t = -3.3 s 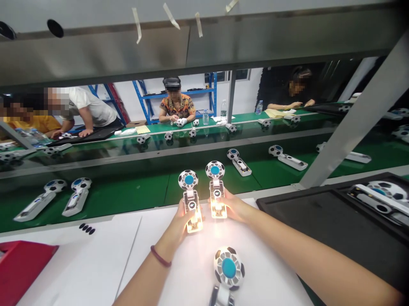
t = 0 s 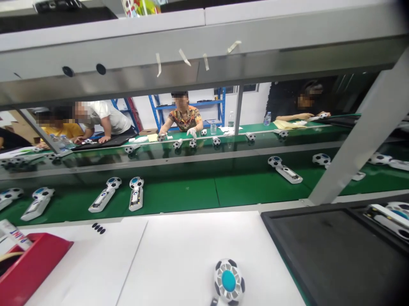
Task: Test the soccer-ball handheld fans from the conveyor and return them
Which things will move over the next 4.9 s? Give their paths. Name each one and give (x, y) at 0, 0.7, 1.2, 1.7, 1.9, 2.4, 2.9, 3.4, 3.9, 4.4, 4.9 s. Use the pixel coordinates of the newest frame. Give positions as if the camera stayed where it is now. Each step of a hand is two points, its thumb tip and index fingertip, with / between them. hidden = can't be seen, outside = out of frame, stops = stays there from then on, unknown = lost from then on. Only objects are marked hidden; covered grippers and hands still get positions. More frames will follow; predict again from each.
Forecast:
soccer-ball handheld fan: hidden hidden (191, 186) (201, 176) stops
soccer-ball handheld fan: (135, 193) (135, 193) (135, 193) (135, 193) (160, 182) (162, 175) (249, 185) (243, 203) (243, 210) (242, 194) (238, 192)
soccer-ball handheld fan: (105, 195) (105, 195) (105, 195) (105, 195) (105, 195) (151, 176) (215, 176) (215, 209) (208, 207) (212, 192) (209, 198)

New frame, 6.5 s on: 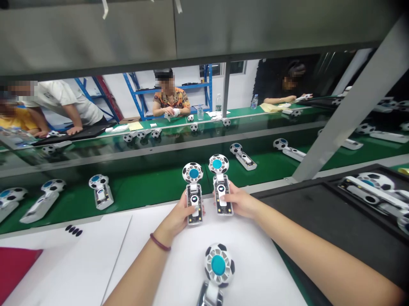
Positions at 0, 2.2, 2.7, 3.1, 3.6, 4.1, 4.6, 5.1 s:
soccer-ball handheld fan: (221, 184) hidden hidden (254, 159) (244, 157) stops
soccer-ball handheld fan: (194, 194) hidden hidden (185, 177) (184, 167) stops
soccer-ball handheld fan: (100, 190) (100, 190) (100, 190) (100, 190) (100, 190) (100, 190) (161, 179) (182, 173)
soccer-ball handheld fan: (43, 201) (43, 201) (43, 201) (43, 201) (43, 201) (84, 188) (104, 182) hidden

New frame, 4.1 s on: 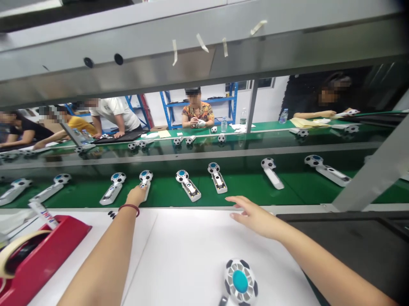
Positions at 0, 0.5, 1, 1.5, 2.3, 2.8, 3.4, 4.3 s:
soccer-ball handheld fan: (188, 185) (187, 182) (213, 178) (231, 204) (219, 202) (218, 202) (224, 199) (224, 199)
soccer-ball handheld fan: (151, 180) (154, 177) (150, 187) (177, 204) (184, 200) (195, 200) (199, 201) (200, 202)
right hand: (232, 214)/(225, 200) (191, 196)/(197, 176) (214, 179)/(217, 174) (241, 176)/(229, 187) (224, 210)/(224, 199) (222, 216)/(221, 196) (225, 212)/(224, 192) (224, 214)/(225, 191)

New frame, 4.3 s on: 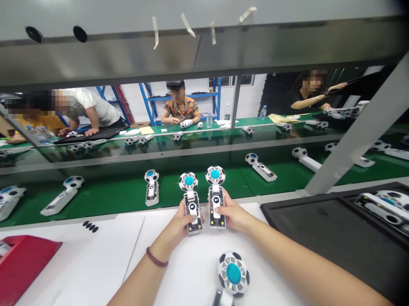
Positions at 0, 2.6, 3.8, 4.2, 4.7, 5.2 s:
soccer-ball handheld fan: (216, 197) (283, 159) (336, 157) (336, 157) (336, 157) hidden
soccer-ball handheld fan: (191, 202) (227, 164) stops
soccer-ball handheld fan: (151, 187) (192, 183) (239, 187) (247, 183) (237, 193) (239, 201)
soccer-ball handheld fan: (63, 196) (63, 196) (120, 186) (141, 176) (140, 188) (175, 212)
left hand: (198, 216)/(193, 200) (199, 172)/(188, 163) (126, 184)/(122, 188) (146, 178)/(143, 182) (109, 182)/(149, 169) (161, 195)/(171, 196)
right hand: (215, 211)/(215, 188) (282, 155)/(300, 143) (240, 164)/(231, 175) (249, 165)/(239, 172) (236, 174)/(234, 174) (237, 199)/(238, 186)

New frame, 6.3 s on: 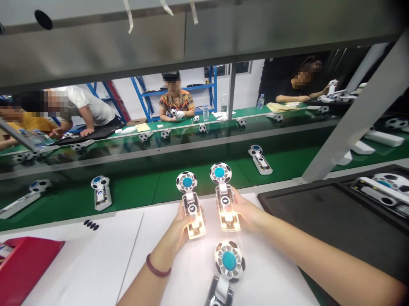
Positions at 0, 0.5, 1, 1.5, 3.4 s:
soccer-ball handheld fan: (191, 205) (192, 205) (194, 206) (193, 206) (154, 162)
left hand: (197, 216)/(194, 202) (198, 216)/(195, 202) (199, 219)/(195, 202) (199, 220)/(195, 202) (167, 163)/(160, 160)

